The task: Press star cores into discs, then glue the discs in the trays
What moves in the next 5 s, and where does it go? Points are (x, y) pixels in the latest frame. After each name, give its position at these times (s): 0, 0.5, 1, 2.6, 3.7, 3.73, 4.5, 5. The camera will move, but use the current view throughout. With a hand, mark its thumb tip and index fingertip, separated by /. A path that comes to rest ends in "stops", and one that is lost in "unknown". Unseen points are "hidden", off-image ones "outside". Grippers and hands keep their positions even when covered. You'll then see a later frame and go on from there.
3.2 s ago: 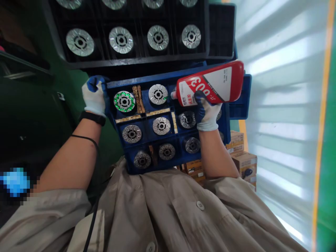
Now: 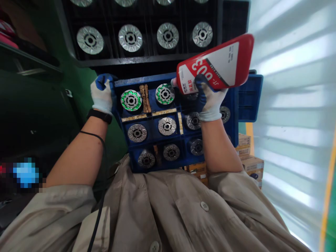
red 603 glue bottle: (214, 67) (219, 71) hidden (268, 103) (234, 73) (234, 73) (232, 63) (234, 56)
left hand: (110, 80)/(113, 80) (109, 81)/(112, 79) (108, 81)/(112, 78) (104, 79)/(106, 82) unknown

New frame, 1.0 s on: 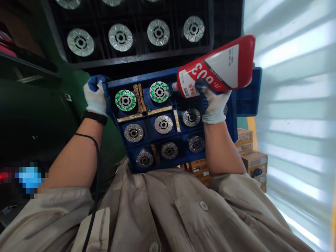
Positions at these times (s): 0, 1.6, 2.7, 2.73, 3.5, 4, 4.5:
red 603 glue bottle: hidden (264, 94) (228, 67) (228, 67) (225, 56) (227, 49) (233, 44)
left hand: (102, 82)/(106, 80) (97, 81)/(100, 83) unknown

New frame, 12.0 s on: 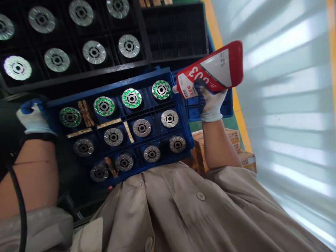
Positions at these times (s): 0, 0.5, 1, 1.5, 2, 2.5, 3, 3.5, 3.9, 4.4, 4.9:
red 603 glue bottle: (209, 71) (214, 100) (160, 121) (119, 138) (114, 140) (106, 141) (95, 147) (112, 149) (108, 142) (104, 141) (101, 136)
right hand: (196, 86)/(212, 76) (225, 103)/(210, 87) unknown

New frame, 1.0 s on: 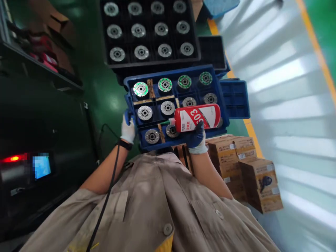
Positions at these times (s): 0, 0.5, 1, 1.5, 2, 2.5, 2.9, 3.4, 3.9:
red 603 glue bottle: (214, 92) (177, 105) (175, 105) (171, 104) (166, 105) (178, 107) (169, 107) (165, 106) (164, 102)

